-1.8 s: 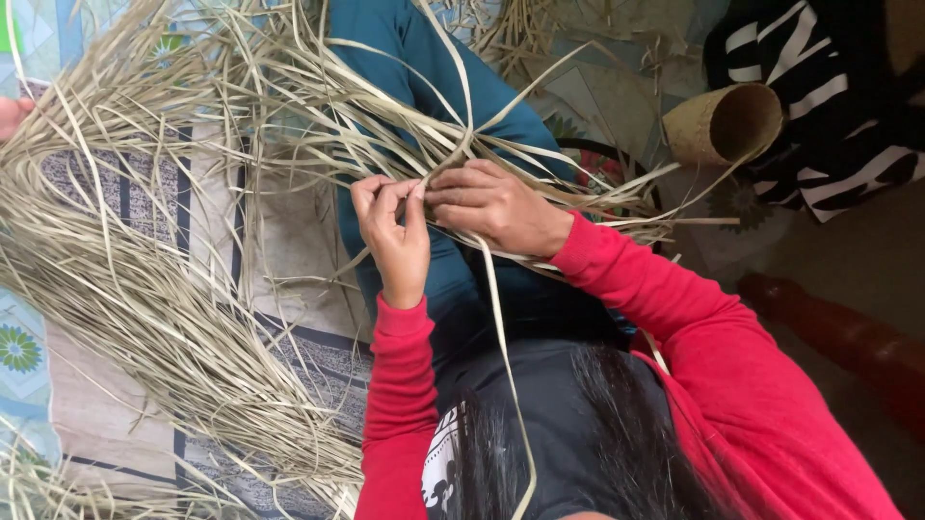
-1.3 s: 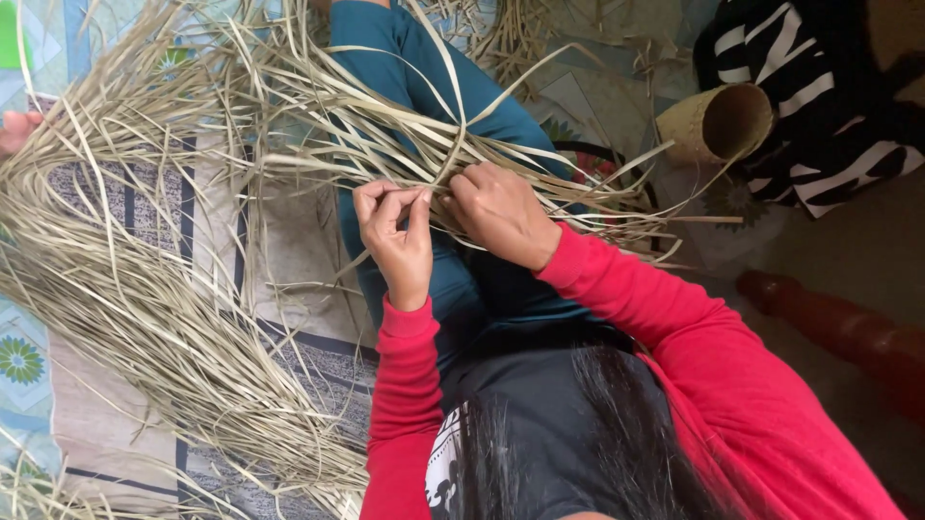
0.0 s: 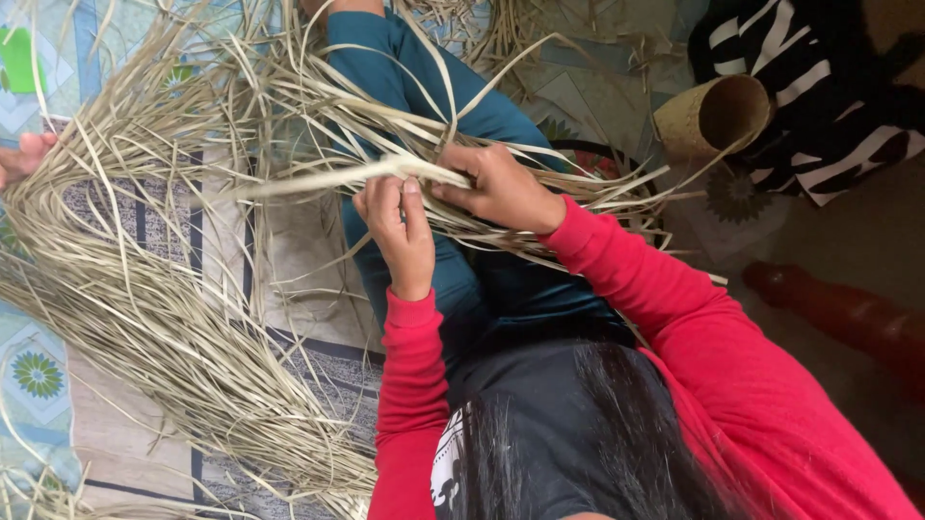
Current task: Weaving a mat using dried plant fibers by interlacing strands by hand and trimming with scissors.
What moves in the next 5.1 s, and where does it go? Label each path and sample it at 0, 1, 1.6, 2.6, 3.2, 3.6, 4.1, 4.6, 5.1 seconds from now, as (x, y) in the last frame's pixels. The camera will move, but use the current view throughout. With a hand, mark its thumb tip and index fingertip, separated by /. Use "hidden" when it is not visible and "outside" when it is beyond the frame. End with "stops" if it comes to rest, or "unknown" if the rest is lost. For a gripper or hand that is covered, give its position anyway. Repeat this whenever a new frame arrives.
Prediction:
left hand: (416, 169)/(424, 193) (434, 178)/(432, 207) (425, 175)/(434, 180) (422, 170)/(423, 180) (439, 174)/(432, 181) (433, 170)/(425, 161) (429, 155)/(428, 153) (440, 163)/(438, 175) (443, 168)/(425, 191)
right hand: (440, 193)/(448, 187) (431, 180)/(437, 183) (407, 174)/(419, 163) (446, 192)/(457, 182) (421, 176)/(435, 180) (412, 162)/(423, 152) (441, 198)/(443, 187) (454, 207)/(465, 203) (457, 187)/(473, 175)

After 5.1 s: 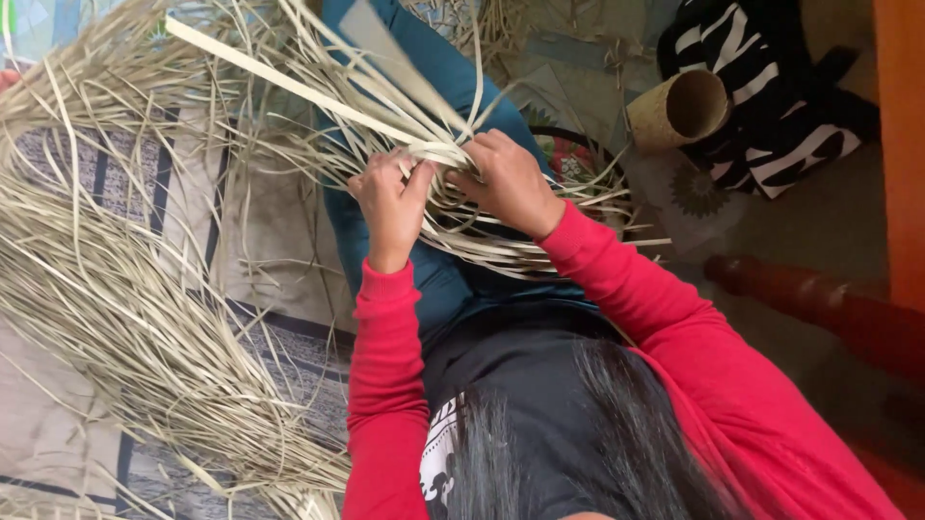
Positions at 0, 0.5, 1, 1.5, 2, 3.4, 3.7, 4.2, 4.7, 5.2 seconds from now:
left hand: (439, 159)/(419, 181) (445, 162)/(431, 166) (446, 163)/(434, 144) (415, 166)/(408, 154) (419, 147)/(414, 147) (436, 166)/(437, 151) (423, 160)/(422, 167) (422, 154)/(424, 147) (429, 151)/(425, 150) (449, 160)/(439, 156)
right hand: (451, 180)/(469, 169) (446, 169)/(460, 177) (439, 152)/(441, 136) (428, 188)/(437, 186) (441, 175)/(446, 168) (457, 170)/(458, 154) (446, 176)/(450, 171) (451, 178)/(456, 163) (458, 174)/(459, 161) (458, 166)/(455, 164)

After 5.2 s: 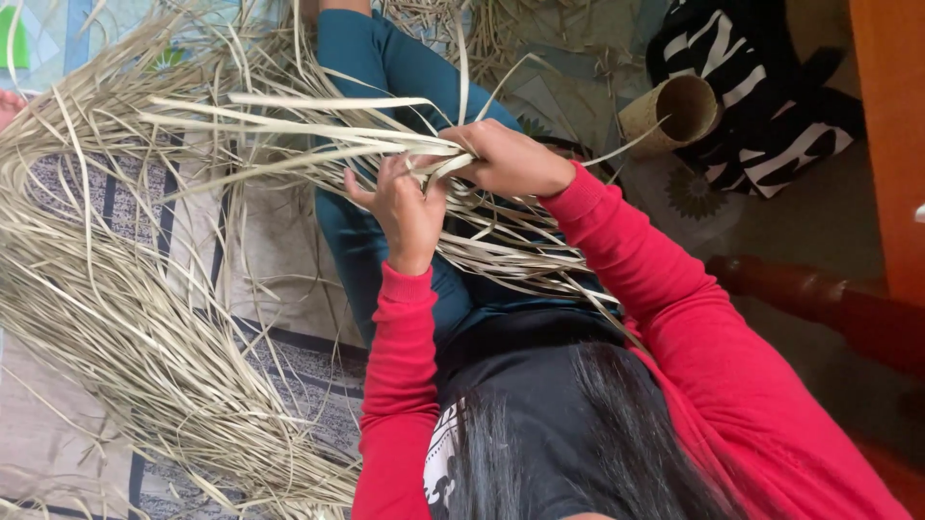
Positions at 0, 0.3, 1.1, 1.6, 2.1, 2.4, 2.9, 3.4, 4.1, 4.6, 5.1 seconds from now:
partly woven mat of dried fiber strips: (448, 173) (456, 176) (454, 180) (455, 182) (462, 187) (461, 184) (459, 184) (457, 187) (458, 173) (456, 187) (431, 195)
left hand: (444, 168)/(434, 164) (445, 167)/(433, 160) (445, 170)/(430, 165) (433, 173)/(420, 159) (443, 188)/(444, 161) (443, 179)/(445, 160) (438, 165)/(441, 155) (441, 159)/(440, 148) (444, 147)/(444, 140) (451, 132)/(446, 141) (288, 95)/(302, 107)
right hand: (452, 173)/(449, 171) (461, 149)/(445, 131) (470, 150)/(460, 148) (474, 157)/(454, 158) (454, 142)/(448, 146) (444, 146)/(450, 136) (462, 193)/(463, 152) (494, 247)/(485, 231) (468, 192)/(458, 173) (503, 218)/(494, 211) (551, 242)/(552, 235)

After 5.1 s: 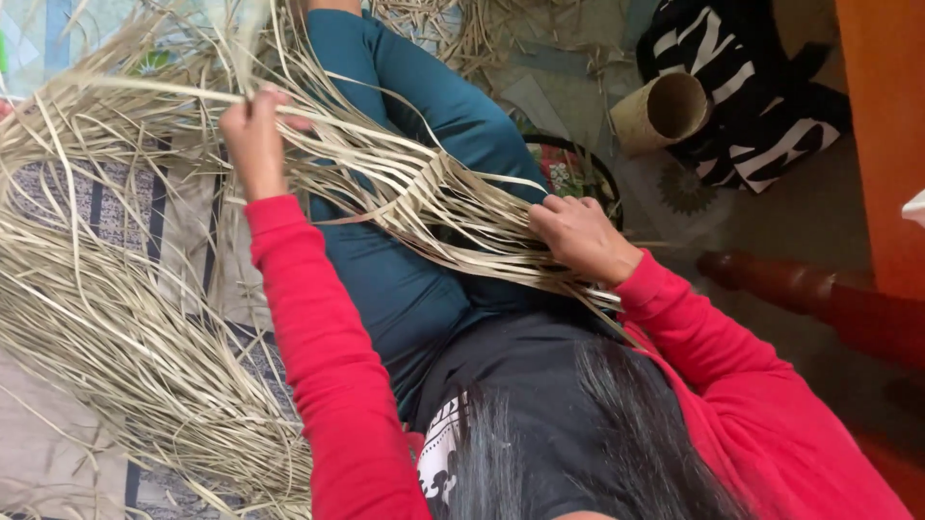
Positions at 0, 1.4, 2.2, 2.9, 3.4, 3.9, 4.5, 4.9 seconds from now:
partly woven mat of dried fiber strips: (419, 191) (379, 190) (394, 186) (399, 181) (412, 175) stops
left hand: (273, 95)/(287, 107) (370, 216)/(369, 208) (367, 216)/(374, 219) (385, 203)/(387, 208) (392, 200)/(393, 204) (402, 194)/(401, 203) (393, 194)/(398, 204) (404, 195)/(400, 216)
right hand: (541, 234)/(542, 227) (380, 198)/(379, 199) (388, 232)/(385, 228) (396, 182)/(398, 195) (412, 214)/(416, 214) (375, 178)/(367, 175) (399, 193)/(406, 200) (404, 194)/(408, 196)

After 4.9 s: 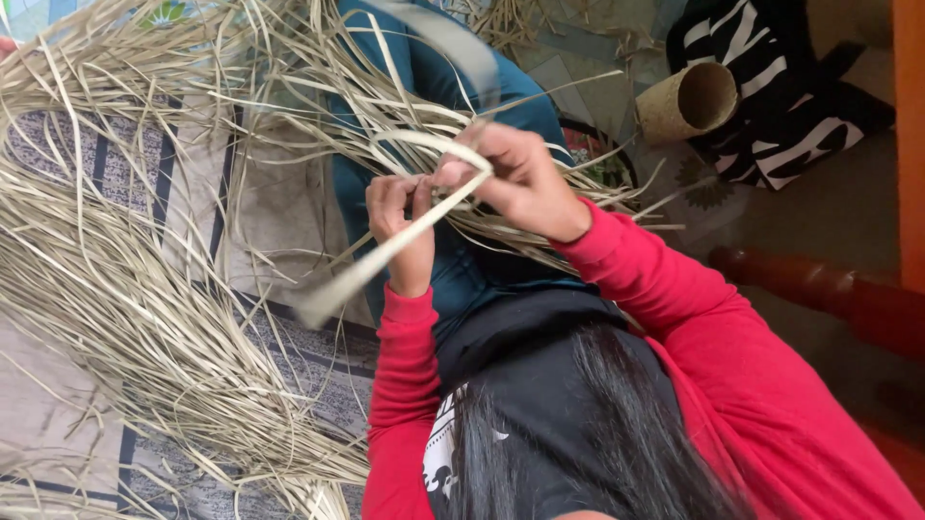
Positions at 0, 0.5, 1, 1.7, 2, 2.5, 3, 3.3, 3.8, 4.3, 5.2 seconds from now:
partly woven mat of dried fiber strips: (445, 159) (454, 155) (450, 157) (433, 147) (416, 154) (415, 167) (416, 178) (425, 183) (417, 177) (419, 180) (413, 169)
left hand: (435, 175)/(428, 197) (432, 176)/(427, 196) (446, 178)/(442, 189) (409, 153)/(397, 179) (398, 154)/(399, 159) (244, 152)/(268, 137) (370, 200)/(380, 197) (387, 215)/(381, 205) (388, 208)/(373, 211) (385, 213)/(361, 200) (308, 70)/(289, 66)
right hand: (443, 173)/(447, 176) (445, 197)/(465, 195) (438, 165)/(442, 178) (468, 122)/(450, 100) (429, 194)/(414, 168) (439, 222)/(434, 215) (440, 232)/(431, 230) (441, 237)/(434, 235) (451, 218)/(440, 194) (465, 264)/(489, 143) (505, 243)/(478, 184)

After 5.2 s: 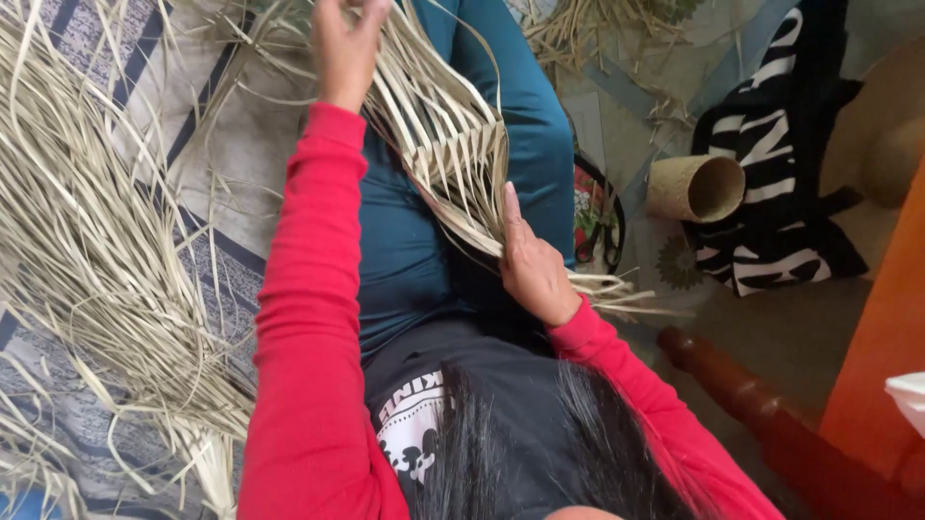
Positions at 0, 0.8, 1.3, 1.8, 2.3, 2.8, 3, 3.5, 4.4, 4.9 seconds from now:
partly woven mat of dried fiber strips: (454, 150) (459, 160) (458, 164) (458, 169) (464, 166) (462, 165) (466, 170) (464, 173) (466, 179) (491, 177)
left hand: (384, 6)/outside (460, 175)/(443, 134) (465, 173)/(455, 150) (458, 172)/(449, 147) (469, 181)/(467, 163) (405, 193)/(409, 177) (409, 192)/(416, 177) (438, 196)/(418, 177) (435, 197)/(416, 182) (463, 184)/(448, 164)
right hand: (511, 255)/(514, 190) (472, 165)/(462, 152) (468, 184)/(473, 163) (458, 185)/(451, 147) (477, 169)/(476, 161) (466, 239)/(460, 203) (456, 243)/(454, 193) (460, 248)/(461, 200) (473, 235)/(485, 188) (542, 197)/(550, 163)

